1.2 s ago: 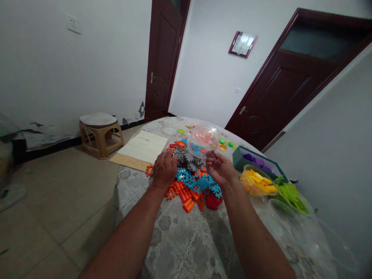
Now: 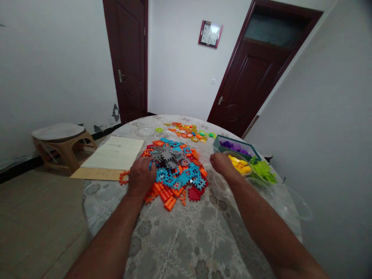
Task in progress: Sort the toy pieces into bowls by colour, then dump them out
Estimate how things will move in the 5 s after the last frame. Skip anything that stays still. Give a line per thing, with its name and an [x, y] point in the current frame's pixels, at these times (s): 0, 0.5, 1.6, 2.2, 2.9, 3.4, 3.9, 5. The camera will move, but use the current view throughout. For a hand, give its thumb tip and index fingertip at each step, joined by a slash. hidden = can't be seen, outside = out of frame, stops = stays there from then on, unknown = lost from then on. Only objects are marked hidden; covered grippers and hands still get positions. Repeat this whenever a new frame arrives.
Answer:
bunch of grey toy pieces: [168, 155] [168, 155] [168, 155] [173, 156] [176, 155] [176, 157] [171, 158] [171, 157]
left hand: [154, 163]/[155, 160] [154, 163]/[156, 160] [155, 164]/[156, 160] [172, 165]/[171, 157] [173, 154]/[172, 148] [175, 165]/[175, 158] [170, 177]/[170, 172] [175, 180]/[171, 183]
right hand: [213, 160]/[212, 162] [213, 158]/[213, 160] [219, 190]/[215, 182] [180, 202]/[176, 196] [173, 208]/[169, 204] [172, 209]/[168, 206] [173, 207]/[168, 205] [173, 204]/[169, 201]

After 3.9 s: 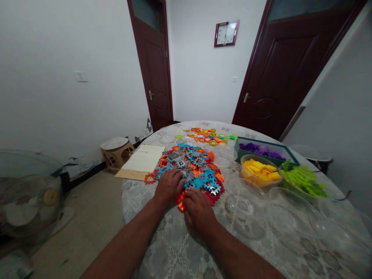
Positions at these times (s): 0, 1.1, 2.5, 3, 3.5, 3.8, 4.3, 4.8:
left hand: [184, 180]/[185, 175] [188, 183]/[185, 185] [187, 183]/[185, 186] [188, 185]/[190, 181] [188, 187]/[193, 182] [192, 185]/[193, 184] [191, 186]/[192, 185] [178, 175]/[179, 170]
right hand: [187, 208]/[182, 205] [186, 205]/[183, 202] [184, 205]/[184, 201] [185, 208]/[186, 202] [190, 202]/[188, 198] [236, 171]/[230, 168] [267, 177]/[265, 179] unknown

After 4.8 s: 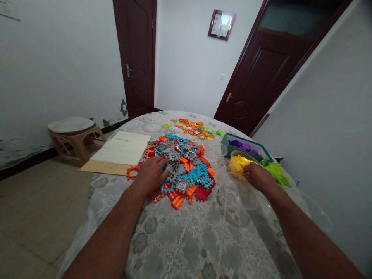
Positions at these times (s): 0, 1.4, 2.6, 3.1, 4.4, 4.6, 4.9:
clear plastic bowl: hidden [165, 155] [219, 122] [250, 164] [245, 171] stops
bunch of yellow toy pieces: hidden [165, 157] [171, 156] [171, 156] [179, 154] [178, 156] [175, 153]
left hand: [169, 169]/[170, 163] [138, 146]/[150, 150] [162, 158]/[160, 151] [163, 159]/[159, 150] [179, 155]/[179, 144] [186, 151]/[186, 141] [193, 150]/[193, 142]

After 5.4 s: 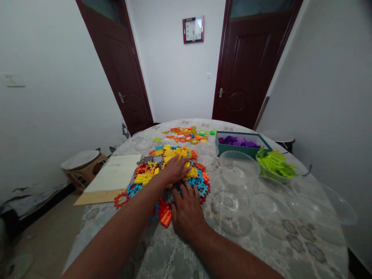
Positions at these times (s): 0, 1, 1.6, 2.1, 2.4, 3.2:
left hand: [190, 168]/[192, 160] [178, 179]/[180, 170] [186, 167]/[186, 161] [188, 170]/[190, 164] [175, 179]/[178, 168] [147, 184]/[142, 171]
right hand: [171, 205]/[172, 189] [180, 203]/[180, 186] [179, 202]/[174, 193] [178, 202]/[173, 198] [179, 201]/[173, 199] [182, 207]/[176, 202]

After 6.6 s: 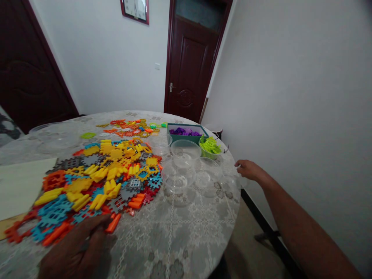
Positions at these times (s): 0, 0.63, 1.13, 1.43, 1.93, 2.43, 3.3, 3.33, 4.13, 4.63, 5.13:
clear plastic bowl: [210, 149] [211, 149] [215, 149] [217, 142] [106, 172] [88, 167] [203, 128] [206, 131] [215, 152] stops
bunch of lime green toy pieces: [210, 146] [210, 146] [215, 145] [216, 136] [88, 181] [64, 181] [51, 190] [51, 190] [51, 190] [81, 178] [96, 171]
right hand: [240, 168]/[235, 166] [221, 155]/[219, 155] [227, 154]/[226, 156] [229, 150]/[230, 147] [125, 175]/[133, 176] [110, 170]/[108, 175] [212, 137]/[213, 136] [215, 138]/[215, 137] unknown

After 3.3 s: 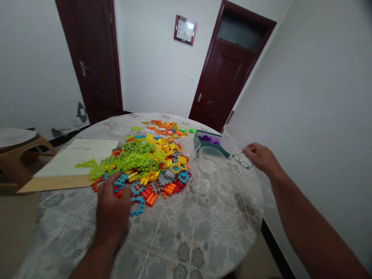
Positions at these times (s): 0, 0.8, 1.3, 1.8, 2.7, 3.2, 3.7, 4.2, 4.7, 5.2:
clear plastic bowl: [235, 142] [239, 164] stops
bunch of lime green toy pieces: [131, 158] [131, 158] [137, 158] [147, 156] [147, 158] [145, 158] [146, 156] stops
left hand: [127, 182]/[121, 173] [73, 178]/[68, 166] [111, 162]/[108, 158] [142, 163]/[137, 155] [166, 150]/[159, 144] [166, 149]/[161, 143] [153, 163]/[155, 156] [164, 168]/[165, 159] [160, 175]/[162, 167] [170, 171]/[174, 165]

